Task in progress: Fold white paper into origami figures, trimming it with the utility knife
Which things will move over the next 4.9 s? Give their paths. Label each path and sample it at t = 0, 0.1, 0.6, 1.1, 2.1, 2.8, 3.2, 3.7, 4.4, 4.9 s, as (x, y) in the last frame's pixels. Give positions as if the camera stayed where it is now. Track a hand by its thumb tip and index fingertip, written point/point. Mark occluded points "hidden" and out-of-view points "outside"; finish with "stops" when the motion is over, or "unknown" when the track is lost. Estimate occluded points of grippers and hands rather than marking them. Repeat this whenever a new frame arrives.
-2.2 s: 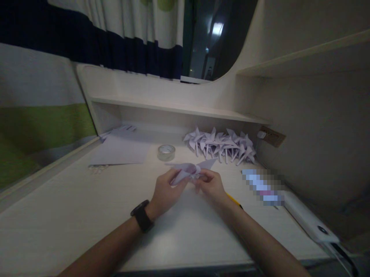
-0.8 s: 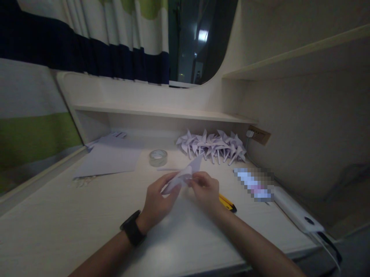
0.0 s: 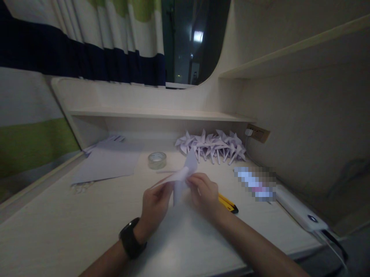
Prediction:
white paper pinwheel: (183, 176) (183, 176) (184, 176) (184, 176) (178, 190) (178, 188) (181, 193) (179, 189) (180, 191) (181, 191)
left hand: (173, 183)/(178, 183) (174, 185)/(179, 184) (175, 184)/(179, 190) (174, 184)/(181, 180) (176, 182)/(173, 190) (175, 182)/(175, 190) (177, 184)/(176, 193) (175, 182)/(174, 190) stops
right hand: (191, 184)/(188, 180) (191, 184)/(188, 181) (191, 184)/(188, 182) (191, 184)/(188, 182) (186, 191)/(181, 189) (187, 191)/(181, 190) (189, 191)/(186, 198) (186, 190)/(181, 191) stops

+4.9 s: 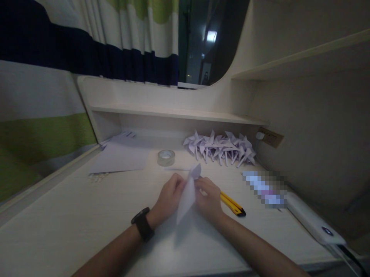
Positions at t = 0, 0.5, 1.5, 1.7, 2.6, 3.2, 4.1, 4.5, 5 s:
white paper pinwheel: (189, 189) (190, 191) (191, 192) (193, 188) (193, 186) (193, 186) (208, 165) (207, 168) (206, 171)
thin white rolled paper stick: (178, 169) (178, 169) (178, 169) (178, 169) (178, 169) (178, 169) (178, 169) (178, 174) (177, 181)
left hand: (185, 180)/(184, 187) (187, 181)/(185, 189) (184, 181)/(183, 187) (185, 181)/(184, 186) (185, 181)/(185, 187) (185, 181)/(185, 187) (183, 166)/(183, 166) (191, 171)/(191, 174) (185, 165)/(188, 166)
right hand: (196, 186)/(190, 189) (196, 186)/(192, 190) (195, 186)/(191, 189) (194, 185)/(190, 186) (196, 184)/(190, 186) (195, 185)/(189, 185) (208, 170)/(207, 165) unknown

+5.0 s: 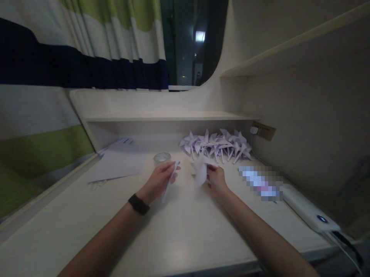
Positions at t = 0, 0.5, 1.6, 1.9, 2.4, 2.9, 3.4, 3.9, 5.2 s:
white paper pinwheel: (200, 170) (198, 172) (192, 176) (192, 177) (192, 178) (191, 178) (188, 178) (189, 177) (189, 184)
thin white rolled paper stick: (170, 182) (169, 186) (173, 194) (174, 195) (173, 198) (179, 203) (178, 203) (181, 201) (178, 212)
left hand: (177, 166)/(180, 166) (179, 173)/(181, 169) (186, 178)/(188, 172) (182, 177)/(187, 174) (185, 179)/(186, 175) (182, 178)/(187, 176) (180, 178)/(185, 178) (180, 176)/(185, 178) (183, 176)/(183, 183)
right hand: (203, 167)/(203, 167) (197, 175)/(196, 171) (194, 177)/(192, 177) (195, 178)/(192, 178) (193, 180)/(190, 179) (194, 178)/(191, 179) (193, 178)/(191, 180) (193, 178)/(191, 178) (193, 183)/(192, 182)

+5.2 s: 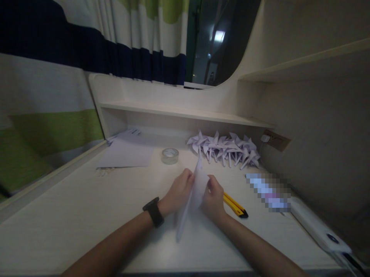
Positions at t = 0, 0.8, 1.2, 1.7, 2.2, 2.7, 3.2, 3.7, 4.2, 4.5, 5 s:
white paper pinwheel: (199, 184) (196, 187) (198, 190) (198, 187) (194, 182) (200, 172) (204, 173) (204, 179) stops
thin white rolled paper stick: (186, 210) (181, 218) (178, 216) (176, 217) (176, 206) hidden hidden hidden hidden hidden hidden
left hand: (194, 175)/(193, 182) (194, 179)/(192, 185) (194, 179)/(193, 185) (195, 179)/(193, 185) (192, 172)/(191, 179) (196, 182)/(200, 180) (196, 178)/(200, 174) (195, 181)/(197, 175) (196, 182)/(198, 179) (197, 180)/(200, 171) (195, 179)/(198, 171)
right hand: (203, 183)/(201, 182) (202, 185)/(200, 188) (199, 183)/(197, 186) (200, 184)/(199, 186) (201, 182)/(197, 184) (206, 175)/(204, 176) (207, 175)/(204, 177) (203, 184)/(201, 181) (203, 184)/(203, 188) (204, 183)/(204, 187) (205, 182)/(204, 187)

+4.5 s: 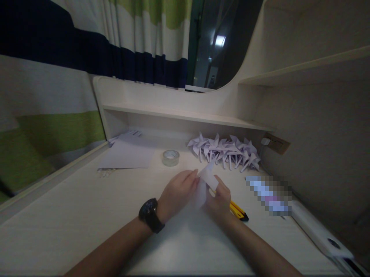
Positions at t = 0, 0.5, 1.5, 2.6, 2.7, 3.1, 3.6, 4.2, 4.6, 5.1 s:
white paper pinwheel: (205, 182) (205, 180) (204, 181) (200, 170) (203, 168) (201, 157) (199, 157) (195, 155) (185, 154) (188, 152)
thin white rolled paper stick: hidden hidden (163, 189) (185, 184) (186, 184) (189, 177) (187, 182) (187, 181) (187, 181) (191, 178)
left hand: (197, 182)/(201, 173) (195, 182)/(199, 173) (196, 183)/(200, 179) (192, 178)/(195, 183) (191, 178)/(192, 184) (191, 176)/(190, 184) (192, 179)/(196, 177) (191, 179)/(194, 175) (191, 179)/(191, 174) (191, 179)/(192, 170)
right hand: (204, 185)/(204, 189) (206, 185)/(205, 190) (205, 185)/(204, 188) (210, 175)/(210, 169) (216, 173)/(219, 161) (208, 173)/(206, 168) (196, 184)/(191, 177) (196, 188)/(192, 173) (194, 186)/(192, 184) (193, 187)/(191, 192)

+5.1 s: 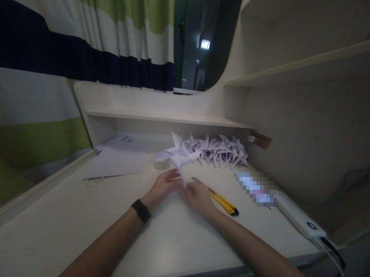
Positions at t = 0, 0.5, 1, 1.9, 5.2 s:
white paper pinwheel: (178, 154) (216, 142) (220, 148) (220, 148) hidden
thin white rolled paper stick: (183, 179) (214, 162) (219, 160) (216, 162) hidden
left hand: (183, 181)/(184, 172) (183, 185)/(184, 183) (184, 187)/(185, 189) (177, 179)/(176, 179) (98, 157)/(101, 162)
right hand: (185, 188)/(184, 193) (213, 165)/(213, 166) (219, 165)/(221, 165) (221, 158)/(221, 159) (102, 178)/(112, 174)

